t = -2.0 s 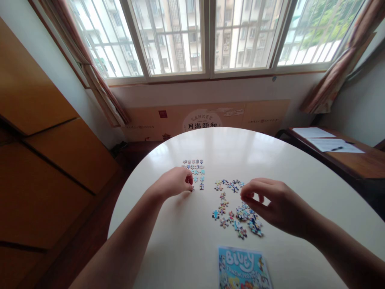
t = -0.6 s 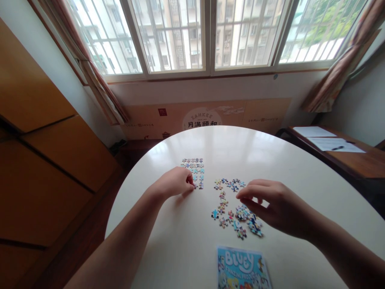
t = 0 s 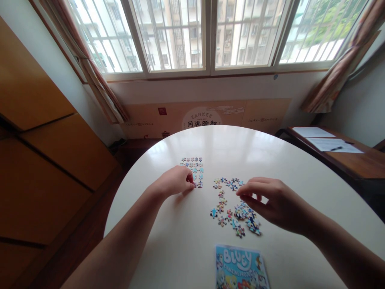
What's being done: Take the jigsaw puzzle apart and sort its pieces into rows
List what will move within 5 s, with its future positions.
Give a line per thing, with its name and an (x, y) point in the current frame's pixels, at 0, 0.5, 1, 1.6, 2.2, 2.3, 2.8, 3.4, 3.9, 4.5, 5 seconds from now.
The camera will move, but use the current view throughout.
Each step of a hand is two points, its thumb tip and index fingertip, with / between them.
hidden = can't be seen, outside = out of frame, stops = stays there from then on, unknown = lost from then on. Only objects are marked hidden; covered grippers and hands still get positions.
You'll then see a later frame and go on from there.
multicolored jigsaw piece: hidden hidden (237, 213) (235, 208) (224, 192) (207, 178) (184, 187) (186, 186) (188, 185) hidden hidden
left hand: (191, 188)/(191, 187) (190, 189)/(191, 188) (200, 180)/(192, 183) (207, 181)/(201, 185) (221, 192)/(221, 193) (205, 178)/(205, 181) (181, 184)/(182, 184) (182, 187)/(185, 186) (184, 186)/(186, 185) (210, 196)/(205, 198) (211, 194)/(206, 196)
right hand: (245, 199)/(239, 201) (247, 196)/(241, 198) (244, 214)/(234, 209) (240, 208)/(236, 213) (232, 197)/(230, 198) (236, 192)/(233, 191) (239, 193)/(234, 193) (239, 198)/(234, 199) (242, 196)/(236, 197) (242, 213)/(234, 210) (248, 212)/(245, 215)

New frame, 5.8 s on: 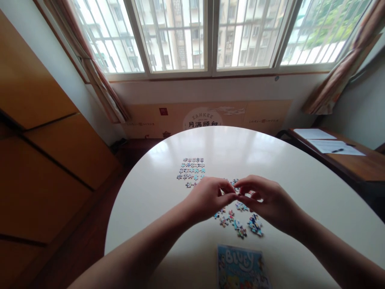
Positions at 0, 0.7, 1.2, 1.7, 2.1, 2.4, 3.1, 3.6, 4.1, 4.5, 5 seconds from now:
blue-gray jigsaw piece: (236, 195) (180, 184) (179, 187) (182, 186) stops
pale blue-green jigsaw piece: hidden hidden hidden hidden hidden (240, 206) (241, 207) (239, 196) (229, 200) (172, 180) (174, 184)
left hand: (237, 198)/(235, 201) (179, 187)/(173, 189) (176, 191)/(173, 191) (181, 188)/(174, 191) (182, 187)/(174, 192) (184, 187)/(175, 190) (202, 177)/(191, 185) (232, 202)/(236, 201) (225, 202)/(233, 198) (170, 184)/(172, 180) (170, 188)/(169, 186)
right hand: (238, 199)/(233, 191) (242, 196)/(235, 196) (241, 199)/(235, 201) (242, 200)/(235, 202) (243, 198)/(235, 199) (248, 191)/(240, 192) (245, 211)/(243, 210) (241, 199)/(238, 197) (237, 201)/(235, 197) (241, 198)/(236, 198) (242, 197)/(236, 197)

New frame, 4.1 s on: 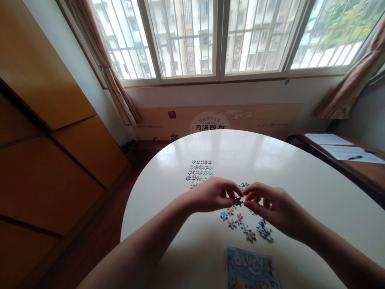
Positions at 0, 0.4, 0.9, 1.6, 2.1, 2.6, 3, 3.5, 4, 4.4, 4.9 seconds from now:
pale blue-green jigsaw piece: (238, 201) (182, 180) (184, 184) stops
blue patterned jigsaw piece: hidden hidden hidden hidden hidden (262, 209) (262, 206) (268, 205) (260, 191) (246, 194) (242, 198)
left hand: (235, 203)/(242, 199) (180, 184)/(182, 180) (180, 187)/(179, 186) (186, 187)/(181, 185) (200, 176)/(190, 180) (226, 206)/(211, 205) (224, 210)/(210, 208) (224, 209)/(210, 206) (232, 196)/(217, 197) (238, 194)/(236, 197) (240, 200)/(241, 203)
right hand: (247, 203)/(244, 199) (250, 200)/(245, 200) (251, 199)/(245, 199) (254, 196)/(248, 195) (260, 200)/(254, 202) (266, 202)/(260, 204) (264, 212)/(259, 208) (276, 212)/(272, 212) (262, 194)/(253, 188) (251, 198)/(242, 177) (246, 201)/(240, 178)

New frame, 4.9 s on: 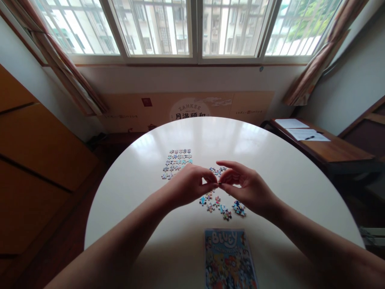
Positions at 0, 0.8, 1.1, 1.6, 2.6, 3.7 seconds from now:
blue patterned jigsaw piece: (218, 185) (156, 189) (159, 190) (160, 189) (159, 158) (163, 154)
left hand: (216, 186)/(217, 189) (156, 190)/(151, 192) (159, 191)/(151, 194) (160, 189)/(150, 192) (158, 158)/(160, 158) (160, 155)/(163, 153)
right hand: (221, 187)/(215, 165) (232, 174)/(227, 159) (231, 174)/(225, 164) (230, 176)/(223, 172) (231, 175)/(224, 173) (234, 169)/(228, 167)

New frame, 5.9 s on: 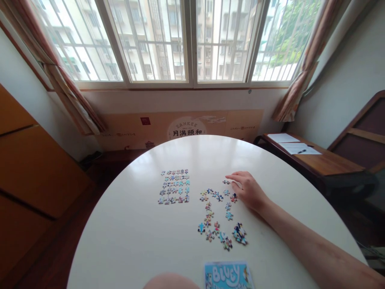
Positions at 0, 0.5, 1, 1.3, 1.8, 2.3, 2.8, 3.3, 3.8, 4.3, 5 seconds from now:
gray patterned jigsaw piece: (226, 181) (225, 184) (222, 170) (222, 170) (222, 164) (221, 161) stops
yellowish jigsaw piece: (204, 193) (204, 193) (204, 193) (204, 193) (204, 193) (204, 193) (214, 177) (215, 174) (228, 167) (225, 161) (225, 160)
right hand: (233, 183)/(225, 180) (226, 183)/(223, 186) (227, 166)/(222, 171) (226, 168)/(222, 172) (226, 166)/(221, 163) (223, 165)/(220, 161) (217, 174)/(214, 180) (217, 173)/(216, 177) (231, 168)/(226, 169) (227, 161)/(226, 163) (226, 160)/(223, 162)

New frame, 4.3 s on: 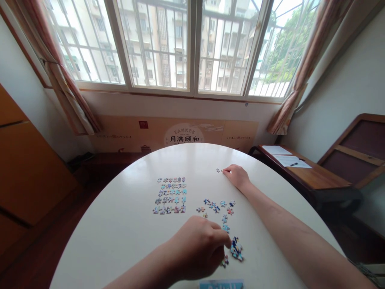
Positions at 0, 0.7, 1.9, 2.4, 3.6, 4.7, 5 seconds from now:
dark blue and white jigsaw piece: (232, 204) (232, 204) (232, 204) (232, 204) (231, 175) (227, 170) (226, 170)
left hand: (218, 246)/(229, 253) (218, 245)/(230, 252) (218, 246)/(230, 252) (217, 246)/(229, 253) (220, 255)/(233, 263) (221, 254)/(232, 260) (216, 244)/(226, 249)
right hand: (225, 171)/(224, 173) (224, 170)/(221, 172) (224, 170)/(222, 172) (224, 170)/(222, 172) (233, 176)/(229, 176) (229, 172)/(224, 172) (229, 169)/(224, 169)

